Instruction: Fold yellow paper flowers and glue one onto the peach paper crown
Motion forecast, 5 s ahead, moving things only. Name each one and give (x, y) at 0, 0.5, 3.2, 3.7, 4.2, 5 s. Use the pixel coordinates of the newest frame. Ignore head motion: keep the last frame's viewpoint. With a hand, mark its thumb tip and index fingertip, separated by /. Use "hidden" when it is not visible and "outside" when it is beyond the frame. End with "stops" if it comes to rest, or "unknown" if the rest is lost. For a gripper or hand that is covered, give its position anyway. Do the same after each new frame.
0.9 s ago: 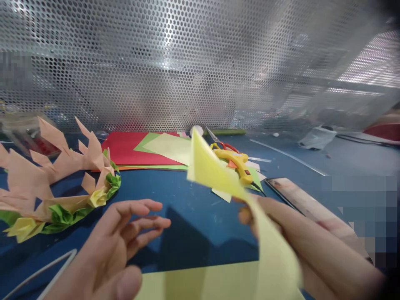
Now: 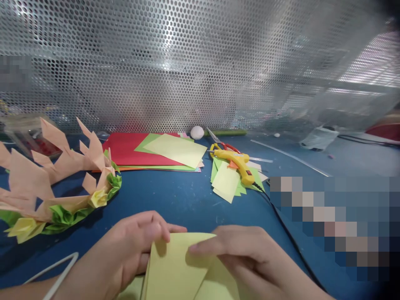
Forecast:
yellow paper sheet with a folded corner: (191, 272) (182, 272) hidden hidden (174, 296) outside
left hand: (165, 225)/(165, 243) (183, 254)/(174, 231) unknown
right hand: (212, 249)/(187, 262) (189, 254)/(185, 242) unknown

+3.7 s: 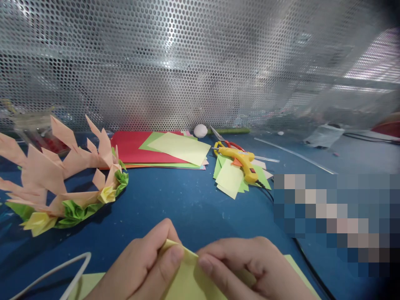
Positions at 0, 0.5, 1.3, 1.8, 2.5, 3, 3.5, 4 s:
yellow paper sheet with a folded corner: hidden (186, 286) (187, 295) (186, 298) (174, 268) (180, 277) (187, 284) (214, 276)

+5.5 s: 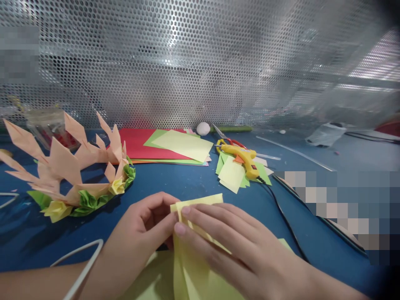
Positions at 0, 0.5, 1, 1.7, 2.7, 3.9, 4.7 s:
yellow paper sheet with a folded corner: (197, 262) (188, 260) (183, 258) (192, 256) (195, 246) (192, 265) (192, 269)
left hand: (187, 213)/(184, 219) (181, 221)/(183, 217) (175, 228)/(176, 250) (194, 247)/(191, 253) (194, 265)/(200, 271) (185, 236)/(194, 248) (191, 249)/(199, 265)

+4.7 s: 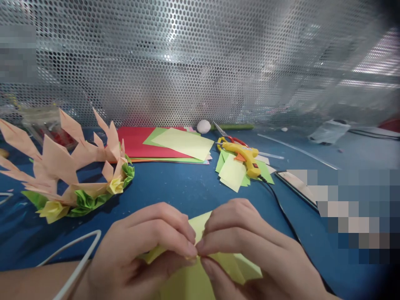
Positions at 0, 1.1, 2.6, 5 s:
yellow paper sheet with a folded corner: (193, 273) (201, 270) (207, 288) (177, 235)
left hand: (192, 251)/(200, 270) (195, 227)/(190, 235) (194, 263)/(212, 275) unknown
right hand: (200, 245)/(196, 253) (220, 228)/(206, 241) (214, 259)/(212, 272) (209, 205)/(212, 230)

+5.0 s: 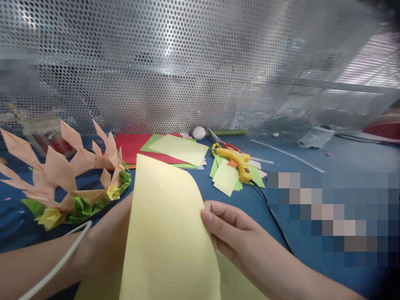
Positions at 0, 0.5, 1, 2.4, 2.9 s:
yellow paper sheet with a folded corner: (170, 238) (195, 239) (219, 253) (197, 272) (197, 273)
right hand: (198, 208)/(204, 232) (197, 204)/(192, 192) (232, 214)/(227, 218) (193, 236)/(195, 253) (186, 239)/(186, 247)

